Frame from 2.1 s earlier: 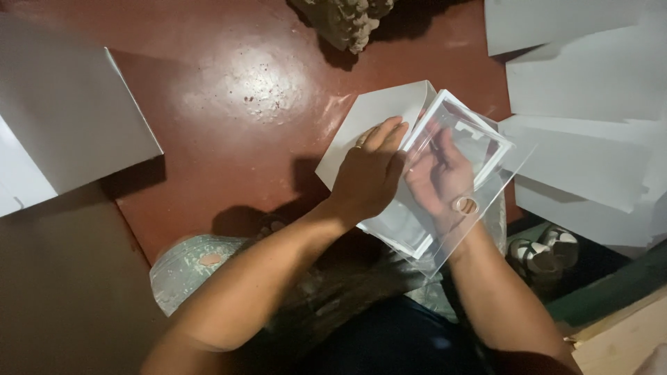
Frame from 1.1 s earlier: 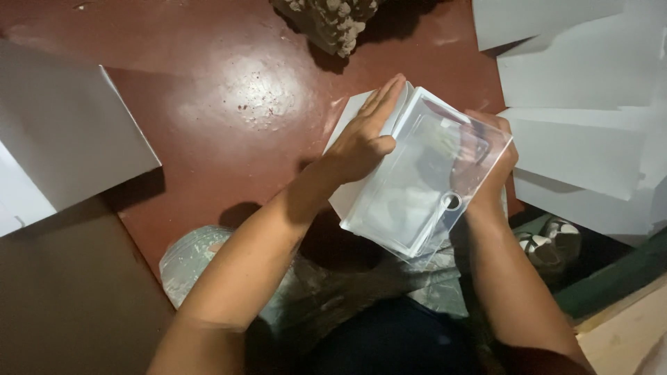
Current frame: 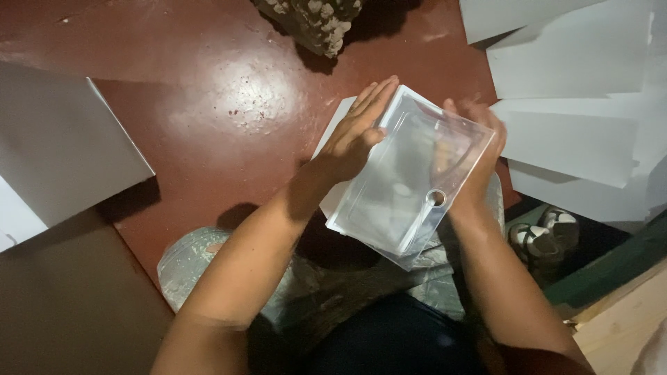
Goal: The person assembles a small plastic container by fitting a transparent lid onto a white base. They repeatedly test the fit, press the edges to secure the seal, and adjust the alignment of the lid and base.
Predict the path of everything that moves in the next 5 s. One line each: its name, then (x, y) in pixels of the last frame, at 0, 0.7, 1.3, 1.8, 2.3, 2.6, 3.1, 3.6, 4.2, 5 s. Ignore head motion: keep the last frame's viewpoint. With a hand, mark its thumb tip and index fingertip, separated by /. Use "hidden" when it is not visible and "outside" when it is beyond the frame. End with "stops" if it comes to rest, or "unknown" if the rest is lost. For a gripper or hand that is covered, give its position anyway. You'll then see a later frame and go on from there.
white plastic box with clear hinged lid: (398, 172) (403, 176) (404, 179) (405, 179) (402, 181) (401, 183) (399, 179) (394, 180) (392, 179) (385, 180)
left hand: (381, 128)/(389, 80) (386, 129)/(394, 81) (387, 134)/(397, 90) (395, 138)/(388, 110) (382, 146)/(393, 91) (382, 147)/(390, 96) (386, 139)/(385, 90) (379, 146)/(391, 90) stops
right hand: (452, 122)/(464, 109) (396, 144)/(389, 107) (403, 125)/(405, 102) (402, 123)/(413, 111) (388, 129)/(389, 117) (406, 116)/(391, 120) (421, 163)/(431, 139) (428, 117)/(425, 109) (424, 120)/(433, 100) (406, 123)/(419, 102)

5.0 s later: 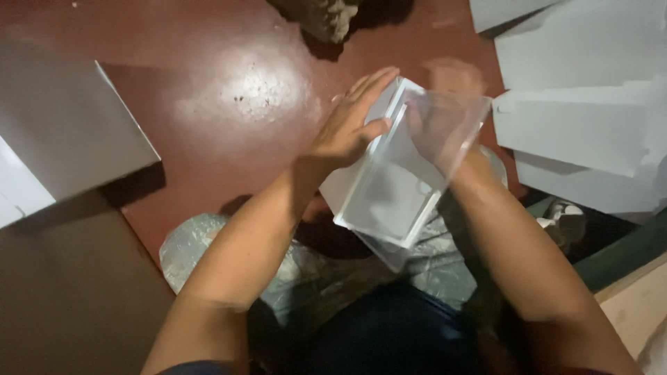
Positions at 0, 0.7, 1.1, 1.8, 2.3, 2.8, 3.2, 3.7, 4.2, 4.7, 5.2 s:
white plastic box with clear hinged lid: (391, 167) (395, 157) (394, 159) (401, 150) (397, 159) (398, 126) (406, 127) (407, 127) (404, 126) stops
left hand: (385, 128)/(391, 70) (373, 119)/(379, 67) (362, 118)/(369, 65) (363, 122)/(356, 70) (366, 120)/(362, 71) (366, 109)/(347, 64) (379, 107)/(351, 60) (380, 111)/(353, 56) (382, 114)/(357, 57) stops
right hand: (411, 107)/(425, 84) (473, 129)/(483, 101) (460, 116)/(459, 101) (425, 171)/(438, 157) (384, 192)/(409, 175) (427, 158)/(446, 146) (433, 105)/(410, 102) (404, 85)/(394, 89) (388, 76)/(389, 74) (403, 85)/(391, 56) (396, 80)/(383, 64)

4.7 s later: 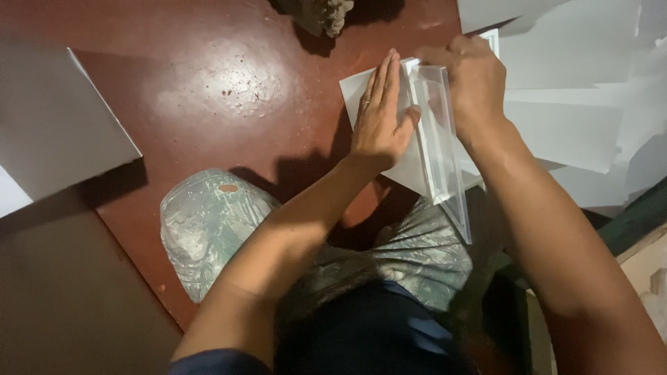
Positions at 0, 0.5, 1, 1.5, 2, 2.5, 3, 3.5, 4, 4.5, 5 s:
left hand: (411, 110)/(390, 54) (410, 108)/(390, 54) (413, 112)/(390, 52) (419, 111)/(392, 54) (416, 114)/(395, 56) (419, 114)/(401, 58) (423, 112)/(407, 86) (422, 113)/(401, 70) (424, 114)/(403, 62) (423, 115)/(398, 66) (410, 105)/(393, 49)
right hand: (432, 81)/(422, 52) (426, 76)/(415, 59) (430, 71)/(416, 52) (426, 66)/(417, 64) (422, 67)/(418, 64) (423, 75)/(419, 65) (427, 76)/(419, 63) (422, 75)/(416, 65) (424, 70)/(423, 64) (424, 71)/(416, 63) (445, 83)/(437, 75)

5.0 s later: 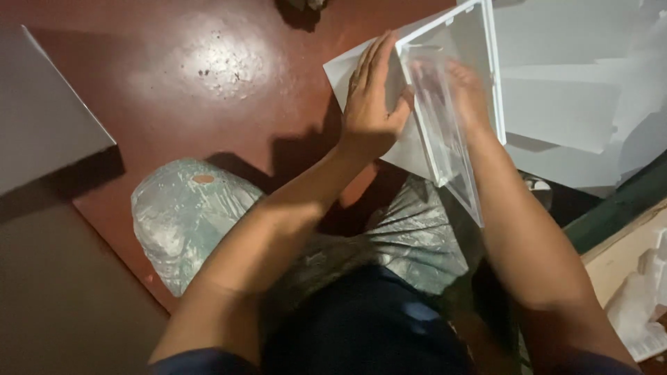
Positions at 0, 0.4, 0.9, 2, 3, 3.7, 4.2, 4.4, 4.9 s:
white plastic box with clear hinged lid: (429, 102) (434, 109) (434, 108) (434, 108) (434, 107) (431, 107) (430, 117) (428, 113) (415, 108)
left hand: (406, 92)/(387, 31) (416, 102)/(389, 40) (417, 103)/(394, 45) (417, 104)/(389, 49) (413, 104)/(394, 66) (409, 102)/(397, 48) (402, 115)/(381, 71) (406, 118)/(368, 76) (378, 128)/(349, 74)
right hand: (441, 68)/(433, 58) (439, 73)/(423, 68) (428, 69)/(417, 67) (424, 81)/(424, 55) (417, 81)/(424, 52) (417, 87)/(417, 58) (472, 33)/(480, 8) (413, 61)/(422, 21) (379, 46)/(383, 25)

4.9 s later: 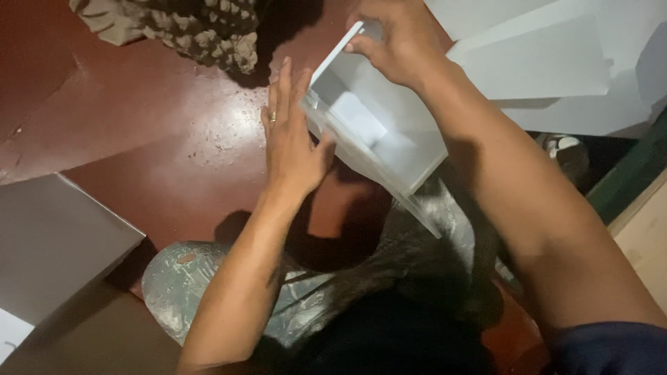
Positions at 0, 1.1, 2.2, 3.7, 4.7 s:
white plastic box with clear hinged lid: (373, 120) (379, 111) (384, 124) stops
left hand: (333, 132)/(304, 72) (328, 62)/(323, 16) (387, 37)/(394, 19) (396, 50)/outside (391, 62)/outside
right hand: (343, 48)/(349, 27) (366, 29)/(365, 13) (401, 49)/(420, 29) (421, 111)/(428, 90) (439, 49)/(437, 34)

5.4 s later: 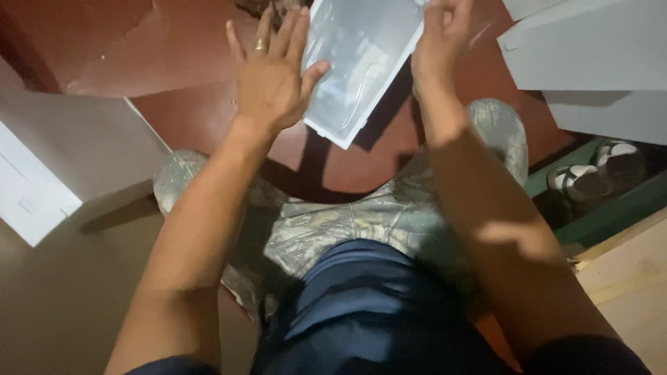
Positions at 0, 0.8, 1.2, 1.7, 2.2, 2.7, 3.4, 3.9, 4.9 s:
white plastic box with clear hinged lid: (360, 63) (296, 72) (289, 70) (294, 81) (299, 107) (309, 124) (309, 125) (306, 129) (302, 125)
left hand: (326, 57)/(302, 5) (368, 83)/(345, 4) (363, 77)/(337, 4) (354, 132)/(332, 21) (288, 77)/(268, 38) (290, 78)/(289, 66) (293, 77)/(292, 72) (293, 78)/(291, 73) (335, 91)/(335, 91)
right hand: (433, 1)/outside (365, 57)/(362, 31) (357, 65)/(357, 40) (351, 38)/(337, 0) (362, 88)/(353, 46) (348, 104)/(339, 86) (350, 106)/(339, 98) (363, 108)/(356, 91) (382, 99)/(369, 92)

